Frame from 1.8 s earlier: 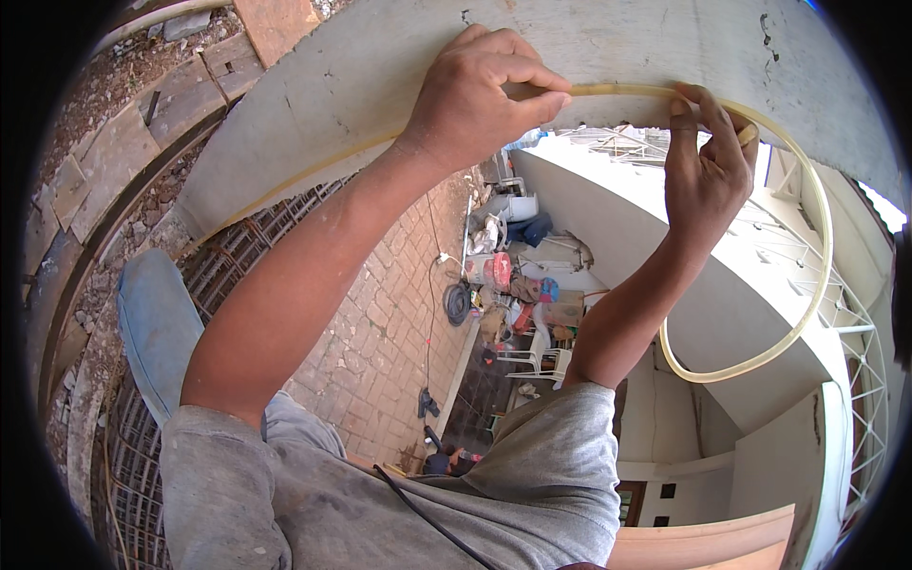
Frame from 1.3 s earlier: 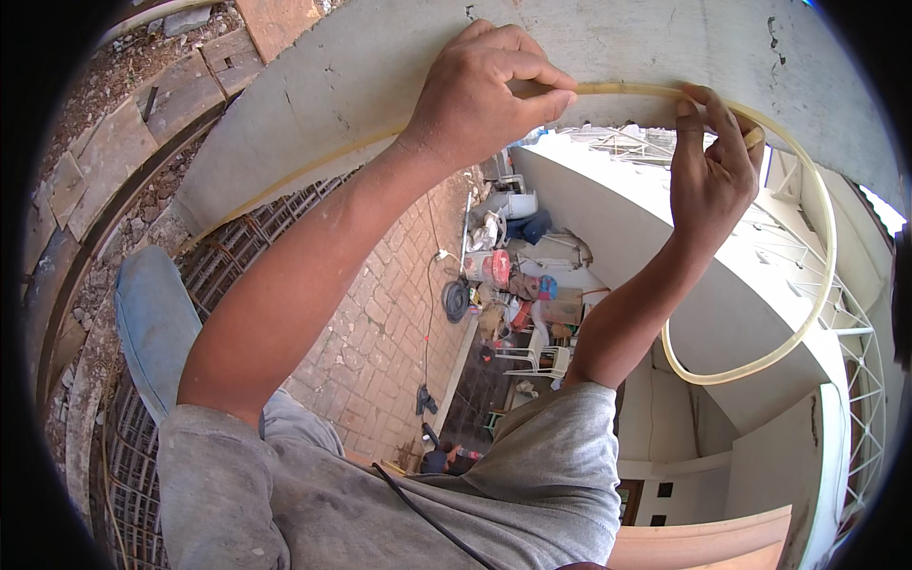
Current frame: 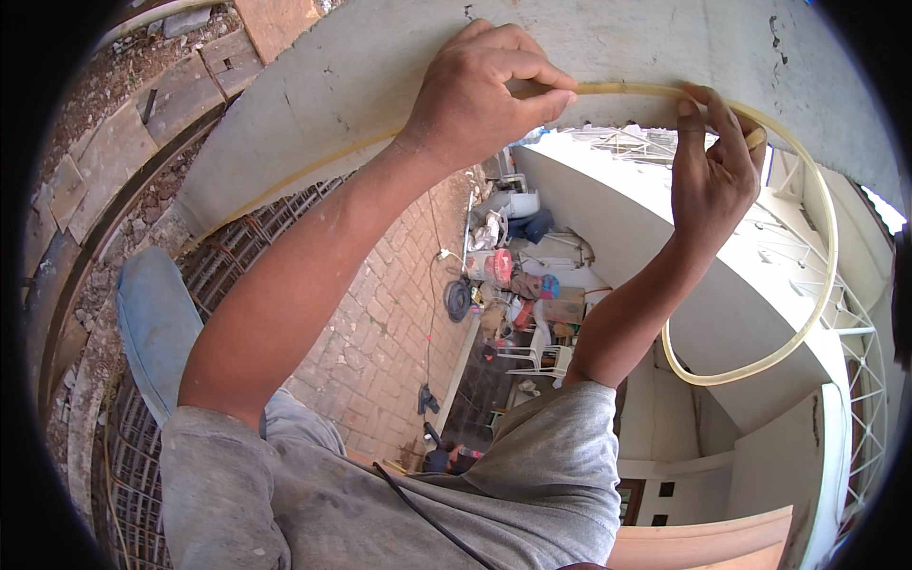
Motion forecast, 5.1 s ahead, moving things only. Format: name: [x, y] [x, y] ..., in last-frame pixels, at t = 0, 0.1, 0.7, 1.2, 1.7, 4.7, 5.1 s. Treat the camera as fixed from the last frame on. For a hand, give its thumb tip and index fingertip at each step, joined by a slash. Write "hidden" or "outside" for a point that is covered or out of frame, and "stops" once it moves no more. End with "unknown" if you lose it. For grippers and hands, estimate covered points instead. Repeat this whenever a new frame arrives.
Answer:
translucent yellowish hose: [644, 88] [645, 88] [644, 89] [644, 89] [645, 88] [725, 115] [736, 95]
left hand: [560, 98]/[560, 87] [561, 99]/[560, 85] [560, 96]/[557, 93] [561, 99]/[559, 90] [556, 98]/[559, 84] [527, 80]/[517, 58] [532, 79]/[526, 59]
right hand: [683, 104]/[688, 88] [685, 106]/[689, 90] [684, 102]/[690, 88] [683, 104]/[688, 88] [678, 98]/[688, 84] [770, 271]/[777, 208] [752, 203]/[761, 155]

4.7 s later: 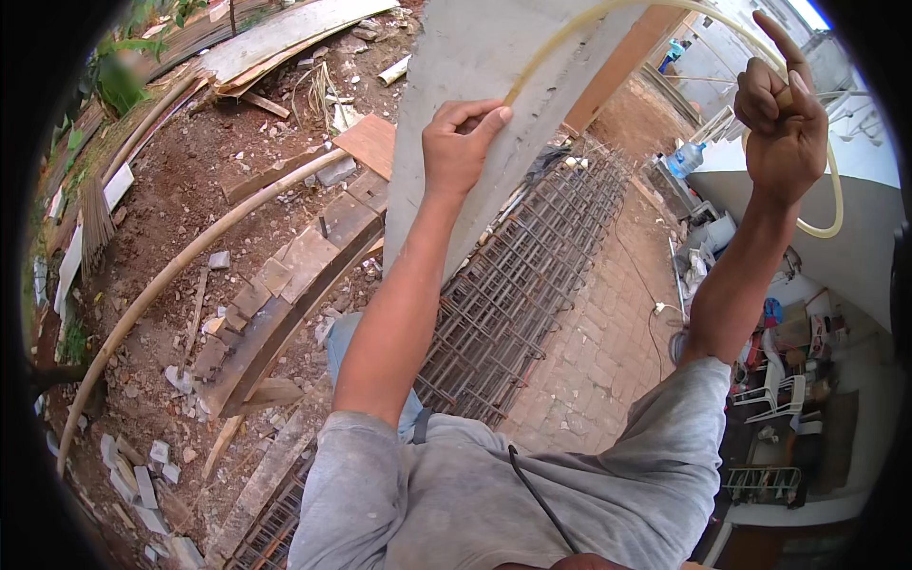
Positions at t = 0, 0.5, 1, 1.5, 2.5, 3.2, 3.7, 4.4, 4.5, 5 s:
translucent yellowish hose: [606, 7] outside [540, 27] [545, 44] [559, 52] stops
left hand: [508, 113]/[497, 104] [511, 110]/[501, 100] [512, 108]/[503, 100] [514, 111]/[506, 102] [498, 148]/[492, 135] [494, 152]/[489, 141] stops
right hand: [801, 86]/[754, 20] [670, 39]/outside [555, 35]/[541, 14] [573, 18]/[565, 5] [595, 33]/[589, 15] [589, 21]/[590, 2] [589, 20]/outside stops

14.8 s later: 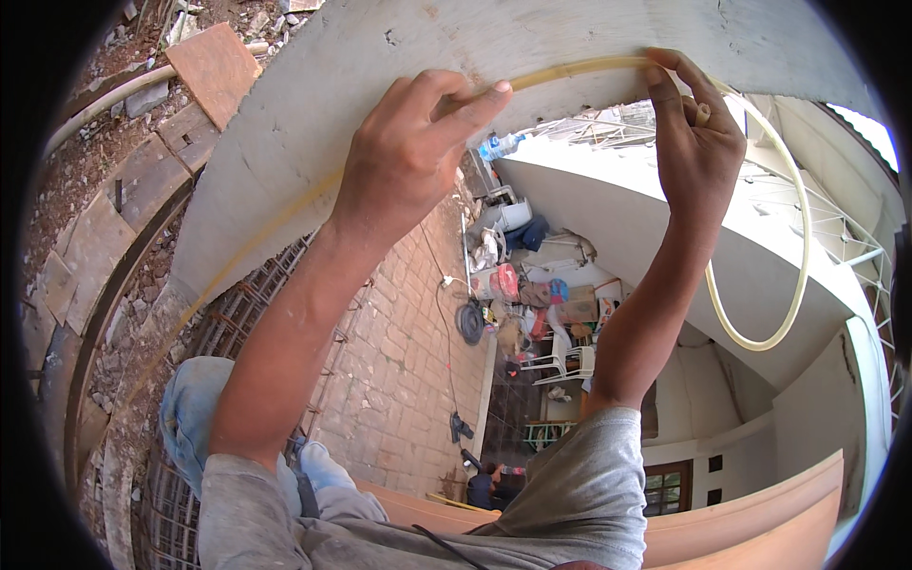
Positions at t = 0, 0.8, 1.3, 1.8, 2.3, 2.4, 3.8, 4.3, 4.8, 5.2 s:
left hand: [447, 125]/[513, 91] [446, 129]/[506, 92] [448, 128]/[508, 95] [442, 123]/[511, 94] [459, 123]/[513, 97] [461, 123]/[512, 98] [460, 111]/[523, 90] [462, 109]/[525, 87] stops
right hand: [646, 69]/[652, 52] [646, 76]/[646, 55] [645, 71]/[645, 52] [644, 70]/[646, 52] [651, 71]/[649, 59] [648, 69]/[649, 56] [660, 64]/[666, 55] [662, 66]/[669, 60] [666, 68]/[672, 61] unknown

